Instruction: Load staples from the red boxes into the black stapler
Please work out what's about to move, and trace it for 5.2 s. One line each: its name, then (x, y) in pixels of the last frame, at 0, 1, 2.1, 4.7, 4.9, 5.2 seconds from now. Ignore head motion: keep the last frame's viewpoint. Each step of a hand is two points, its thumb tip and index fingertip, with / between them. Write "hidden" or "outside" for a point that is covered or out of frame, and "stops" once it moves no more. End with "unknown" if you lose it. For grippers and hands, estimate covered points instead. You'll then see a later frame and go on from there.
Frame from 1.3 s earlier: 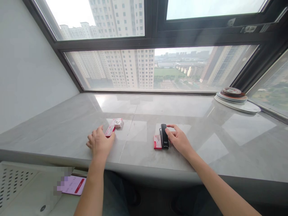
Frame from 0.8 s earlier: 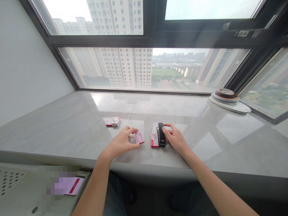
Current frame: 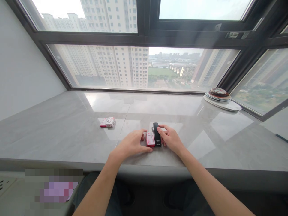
black stapler: (157, 134) (155, 135) (156, 134) (211, 128) stops
red staple box: (150, 139) (202, 136) stops
red staple box: (104, 124) (103, 128) (151, 137) (203, 132) stops
small white patterned box: (110, 122) (110, 122) (110, 122) (197, 124) stops
left hand: (153, 150)/(151, 132) (108, 132)/(104, 123) (159, 149)/(153, 131) (193, 124)/(184, 120) (163, 128)/(162, 125) (144, 138)/(145, 129)
right hand: (159, 128)/(157, 127) (161, 127)/(158, 128) (158, 131)/(158, 126) (212, 136)/(215, 123) unknown

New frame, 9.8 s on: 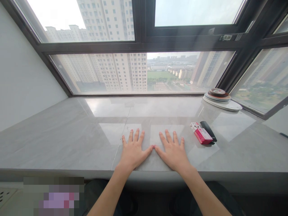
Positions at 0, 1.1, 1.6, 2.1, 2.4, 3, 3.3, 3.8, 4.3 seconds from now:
black stapler: (209, 131) (209, 131) (209, 131) (197, 131) (161, 133) (168, 136) stops
red staple box: (204, 141) (204, 141) (197, 141) (192, 141) (155, 143) (150, 139) (148, 139) stops
red staple box: (203, 138) (203, 138) (197, 138) (191, 138) (155, 140) (150, 137) (143, 135) (135, 128) (134, 128)
red staple box: (204, 134) (204, 134) (204, 134) (191, 135) (154, 136) (149, 134) (143, 132) (129, 128) (122, 142)
small white patterned box: (195, 127) (195, 127) (190, 127) (185, 127) (155, 127) (149, 126) (148, 122) stops
right hand: (156, 146)/(162, 133) (156, 146)/(162, 133) (188, 130)/(185, 125) (192, 129)/(196, 137) (159, 129)/(161, 136) (167, 132)/(170, 140) (167, 132)/(168, 139) stops

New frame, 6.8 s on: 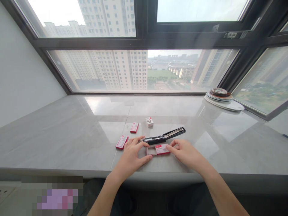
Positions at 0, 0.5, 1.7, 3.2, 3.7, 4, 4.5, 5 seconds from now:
black stapler: (161, 138) (161, 138) (161, 138) (161, 138) (160, 138) (161, 139) (151, 137) (167, 139)
red staple box: (159, 150) (154, 150) (152, 150) (158, 147) (155, 149) (155, 149) (155, 149) (129, 145)
left hand: (150, 155)/(150, 148) (150, 153)/(151, 146) (150, 153)/(150, 147) (148, 146)/(147, 152) (155, 150)/(153, 142) (159, 153)/(154, 142) (158, 154)/(154, 148) (133, 144)/(128, 134)
right hand: (166, 144)/(171, 150) (149, 137)/(149, 142) (154, 136)/(153, 141) (168, 150)/(171, 154) (182, 142)/(184, 135) (174, 133)/(172, 130) (150, 138)/(152, 136) (167, 136)/(168, 132)

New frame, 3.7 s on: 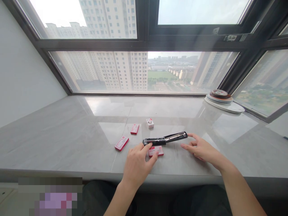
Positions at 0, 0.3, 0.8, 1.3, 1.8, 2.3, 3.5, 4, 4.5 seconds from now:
black stapler: (161, 140) (162, 141) (152, 139) (169, 141) (170, 141) (164, 141) (112, 131) stops
red staple box: (156, 151) (156, 151) (156, 151) (130, 147) hidden hidden hidden hidden (105, 136)
red staple box: (122, 143) (122, 143) (122, 143) (125, 142) hidden hidden hidden hidden (99, 135)
small white patterned box: (150, 123) (150, 123) (150, 123) (150, 123) (150, 123) (146, 128) (107, 127) stops
left hand: (156, 153)/(154, 144) (160, 155)/(155, 144) (159, 156)/(155, 150) (134, 146)/(129, 135) (146, 136)/(141, 121) (148, 137)/(149, 131) (106, 128)/(111, 126) (107, 128)/(110, 123) (153, 146)/(150, 133)
right hand: (183, 144)/(185, 137) (176, 135)/(173, 132) (151, 140)/(153, 138) (168, 138)/(168, 134) (171, 138)/(170, 133) (162, 137)/(159, 138) (115, 141)/(114, 133) (152, 142)/(151, 129) (162, 146)/(161, 135)

